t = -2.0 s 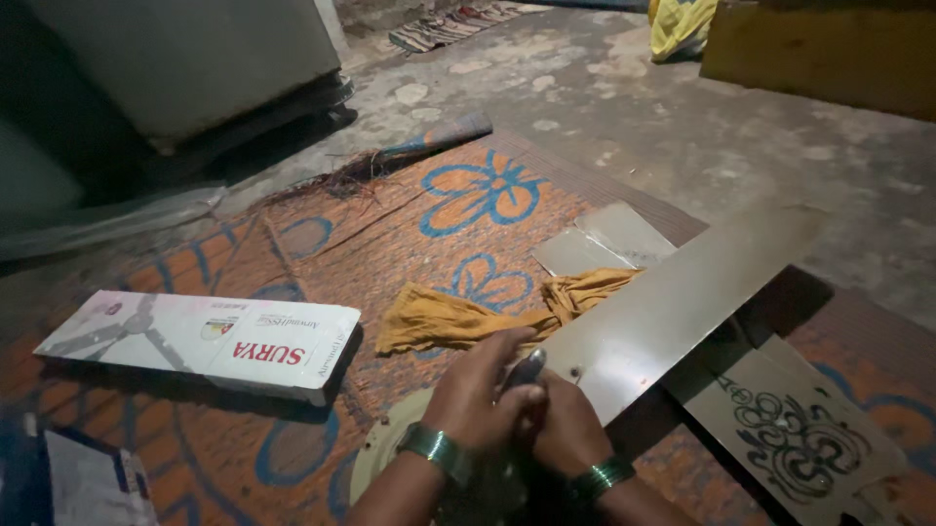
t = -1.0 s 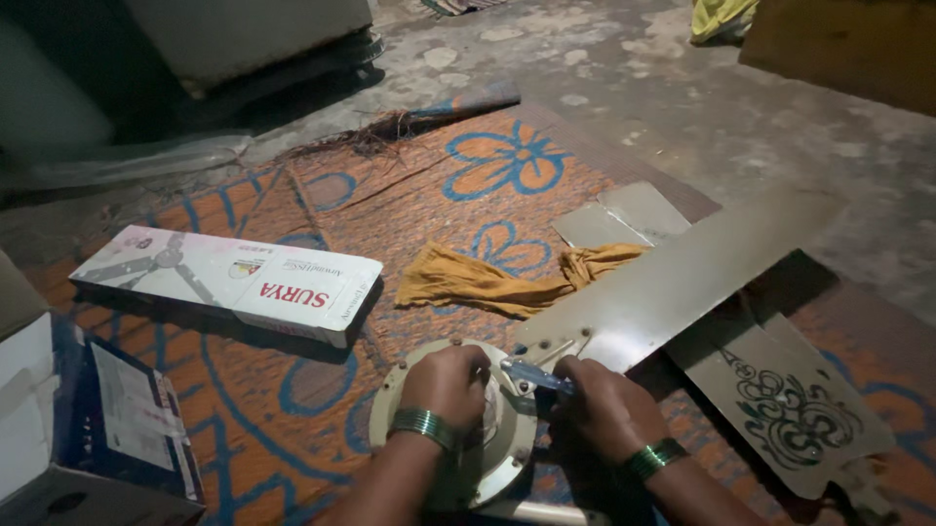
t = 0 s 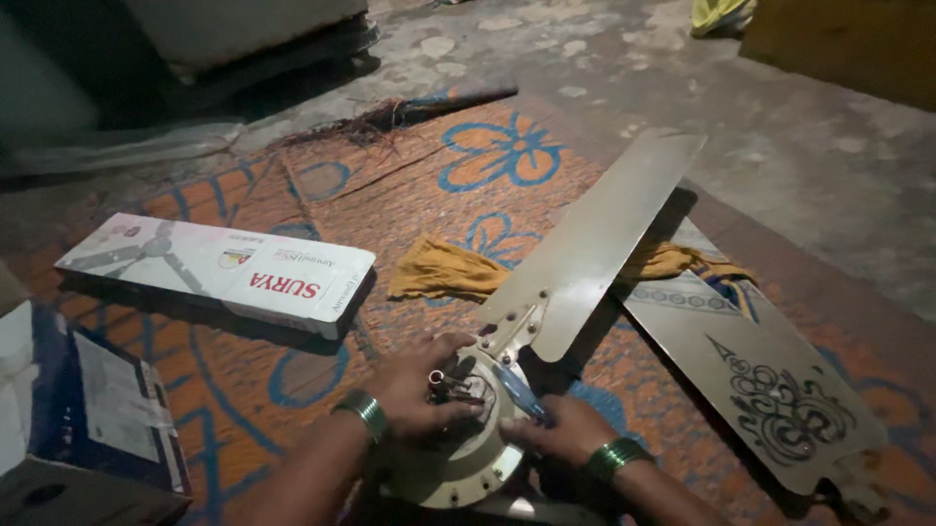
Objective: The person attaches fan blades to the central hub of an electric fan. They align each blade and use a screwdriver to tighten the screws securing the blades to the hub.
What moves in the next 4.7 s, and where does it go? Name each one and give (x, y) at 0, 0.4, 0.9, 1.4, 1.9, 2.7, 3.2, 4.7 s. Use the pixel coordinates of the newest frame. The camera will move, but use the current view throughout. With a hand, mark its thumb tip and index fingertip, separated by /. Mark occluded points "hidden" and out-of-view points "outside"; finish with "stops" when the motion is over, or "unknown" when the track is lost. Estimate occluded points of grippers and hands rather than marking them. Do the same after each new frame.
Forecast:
beige fan motor hub with one fixed blade: (453, 427) (454, 416) (480, 415) (487, 396) (484, 391) (490, 381) (494, 388) (590, 410)
blue-handled screwdriver: (521, 393) (531, 372) (551, 372) (540, 337) (548, 347) (557, 322) (558, 349) (597, 401)
beige fan blade with bracket: (739, 358) (739, 358) (739, 358) (739, 358) (739, 358) (739, 358) (739, 358) (771, 323)
left hand: (473, 417)/(471, 345) (464, 386)/(451, 346) (472, 418)/(457, 334) (486, 396)/(441, 324) (491, 382)/(421, 341) (497, 373)/(408, 376) (494, 380)/(404, 378) (733, 444)/(715, 384)
right hand: (503, 427)/(540, 431) (513, 403)/(532, 408) (530, 385)/(541, 412) (523, 350)/(536, 383) (532, 358)/(551, 383) (534, 337)/(545, 349) (561, 368)/(574, 370) (768, 378)/(837, 357)

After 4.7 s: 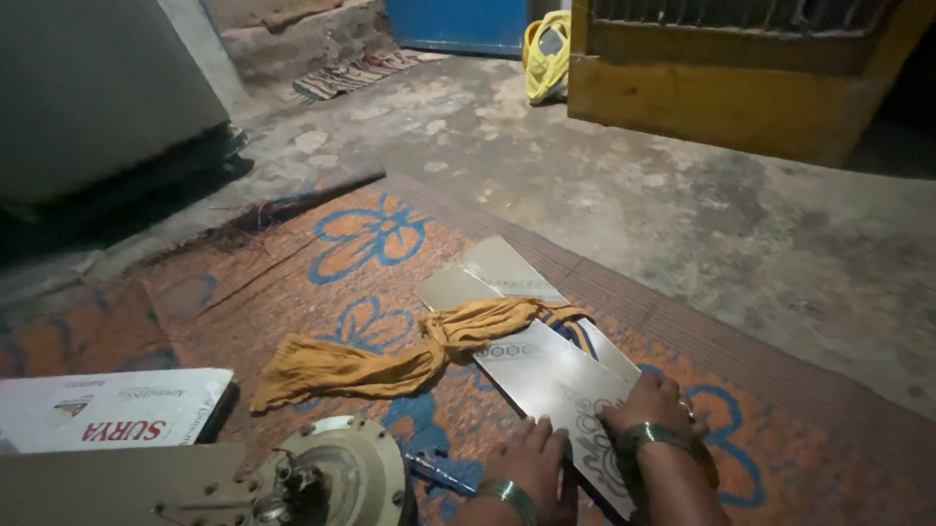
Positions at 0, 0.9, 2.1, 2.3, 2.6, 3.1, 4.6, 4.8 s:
beige fan blade with bracket: (548, 377) (514, 374) (471, 356) (475, 340) (421, 325) (369, 308) (388, 295) (384, 302)
left hand: (573, 488)/(559, 430) (572, 484)/(571, 426) (493, 481)/(450, 378) (539, 465)/(476, 407) (440, 377)/(402, 396) (297, 311)/(303, 321) (295, 314)/(312, 328) (313, 343)/(316, 349)
right hand: (597, 414)/(649, 381) (580, 387)/(585, 380) (503, 373)/(465, 368) (509, 384)/(478, 370) (431, 381)/(415, 382) (400, 325)/(416, 315) (411, 318)/(404, 315) (395, 336)/(387, 335)

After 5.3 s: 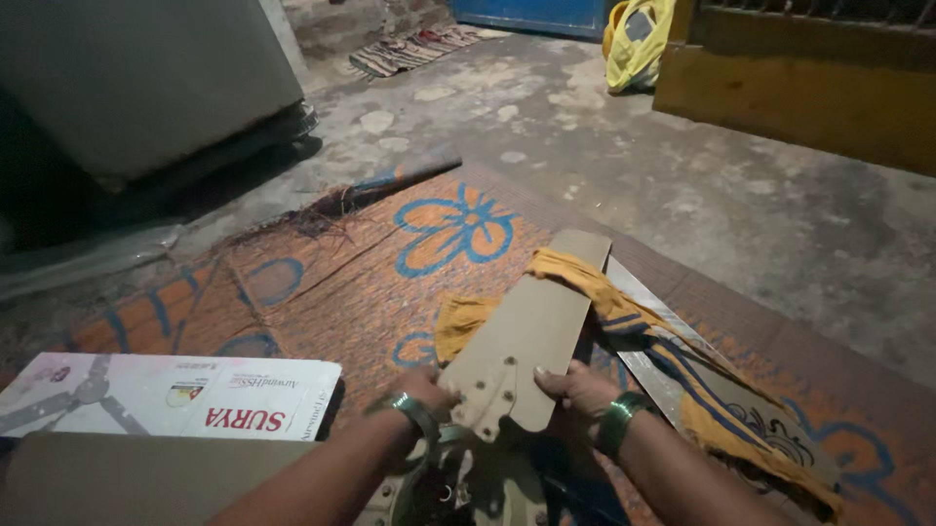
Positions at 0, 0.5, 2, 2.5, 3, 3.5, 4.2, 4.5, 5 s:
beige fan motor hub with one fixed blade: (453, 485) (453, 485) (457, 524) (457, 525) (460, 523) (459, 523) (458, 524) (461, 518) (463, 515)
blue-handled screwdriver: hidden hidden (568, 491) (568, 489) (568, 492) (559, 499) stops
left hand: (459, 387)/(452, 387) (471, 429)/(462, 402) (435, 500)/(452, 452) (437, 496)/(449, 454) (436, 496)/(447, 456) (434, 504)/(445, 461) stops
right hand: (534, 367)/(529, 364) (526, 412)/(531, 420) (587, 504)/(586, 484) (587, 506)/(587, 481) (583, 513)/(581, 489) (570, 496)/(556, 469) (537, 515)/(533, 488) (548, 503)/(531, 477) (552, 499)/(533, 465)

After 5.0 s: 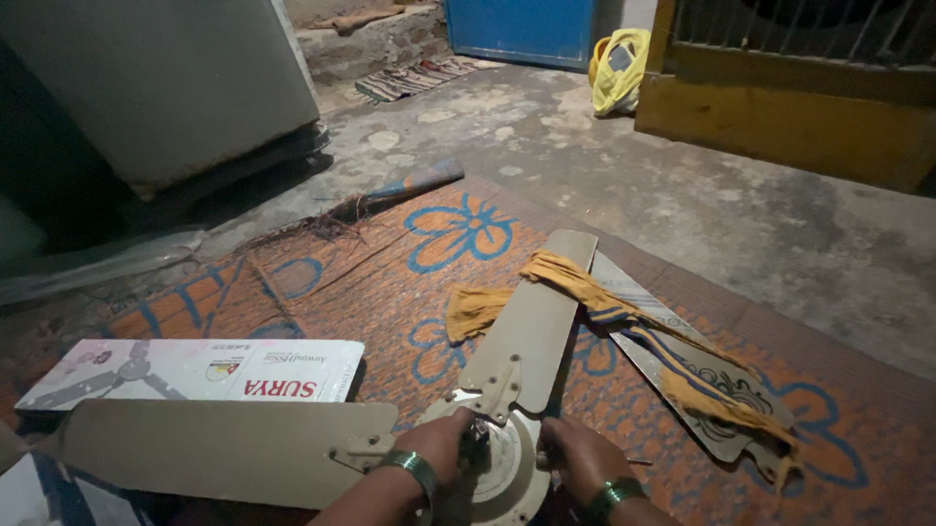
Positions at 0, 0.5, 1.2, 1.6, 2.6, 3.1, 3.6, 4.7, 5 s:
beige fan motor hub with one fixed blade: (488, 462) (486, 459) (487, 462) (483, 464) (480, 466) (489, 464) (489, 462) (484, 445) (481, 440)
blue-handled screwdriver: (565, 459) (571, 451) (566, 461) (566, 461) (566, 461) (567, 456) (572, 444) (566, 377) (563, 366)
left hand: (459, 465)/(467, 425) (465, 465)/(465, 424) (455, 461)/(455, 411) (423, 472)/(425, 422) (438, 429)/(453, 394) (481, 477)/(488, 417) (478, 476)/(489, 425) (477, 476)/(488, 427) (480, 461)/(489, 430)
right hand: (561, 458)/(543, 430) (563, 450)/(557, 434) (546, 409)/(576, 392) (546, 397)/(570, 384) (551, 419)/(558, 410) (577, 463)/(570, 432) (581, 458)/(584, 435) (546, 392)/(553, 392) (546, 383)/(552, 385)

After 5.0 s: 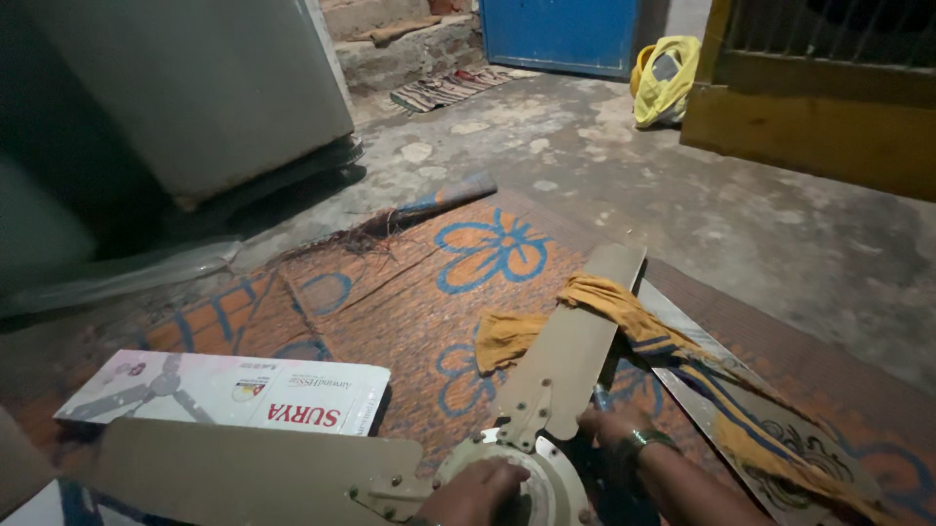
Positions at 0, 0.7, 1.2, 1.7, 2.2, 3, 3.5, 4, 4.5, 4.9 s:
beige fan motor hub with one fixed blade: (515, 488) (506, 485) (508, 488) (512, 491) (511, 495) (514, 504) (510, 505) (510, 505) (500, 499) (492, 477)
blue-handled screwdriver: (603, 400) (620, 403) (638, 422) (609, 460) (588, 464) (598, 444) (558, 407) (528, 409) (521, 404) (510, 394)
left hand: (512, 511)/(523, 474) (506, 509)/(518, 472) (499, 503)/(516, 469) outside/(513, 467) outside/(513, 464) (513, 497)/(513, 455) (510, 412)/(513, 402) (495, 413)/(500, 402) (470, 461)/(481, 440) (479, 450)/(487, 435)
right hand: (584, 418)/(590, 420) (602, 417)/(608, 423) (620, 433)/(626, 433) (615, 477)/(611, 456) (589, 485)/(590, 459) (585, 454)/(594, 443) (529, 418)/(529, 414) (509, 428)/(523, 407) (515, 425)/(514, 408) (505, 416)/(508, 395)

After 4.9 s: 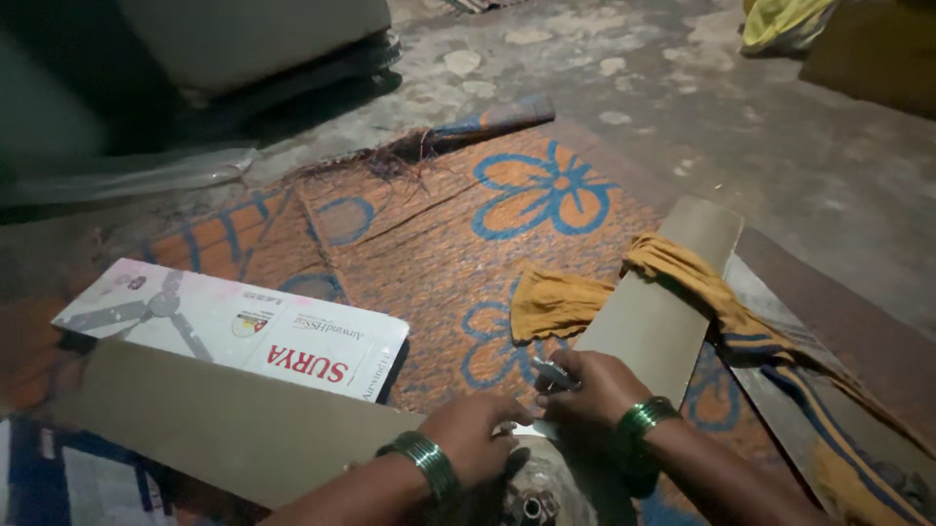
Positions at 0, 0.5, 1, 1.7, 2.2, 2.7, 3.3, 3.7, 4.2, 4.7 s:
beige fan motor hub with one fixed blade: (529, 491) (582, 441) (582, 441) (582, 441) (582, 441) (582, 441) (582, 441) (584, 462) (573, 474) (541, 520)
blue-handled screwdriver: (554, 374) (591, 388) (613, 401) (623, 408) (618, 414) (593, 425) (581, 423) (586, 428) (588, 422) (576, 426)
left hand: (513, 442)/(523, 423) (554, 424)/(553, 417) (582, 427)/(565, 428) (576, 445)/(568, 434) (580, 439)/(569, 419) (570, 438)/(564, 421) (567, 449)/(569, 430) (574, 467)/(575, 422) (576, 482)/(575, 423) (550, 474)/(536, 437)
right hand: (546, 400)/(551, 374) (580, 414)/(579, 393) (590, 417)/(597, 404) (595, 427)/(598, 419) (597, 434)/(599, 411) (596, 440)/(595, 423) (586, 439)/(591, 422) (605, 440)/(594, 414) (611, 434)/(598, 408) (603, 441)/(597, 422)

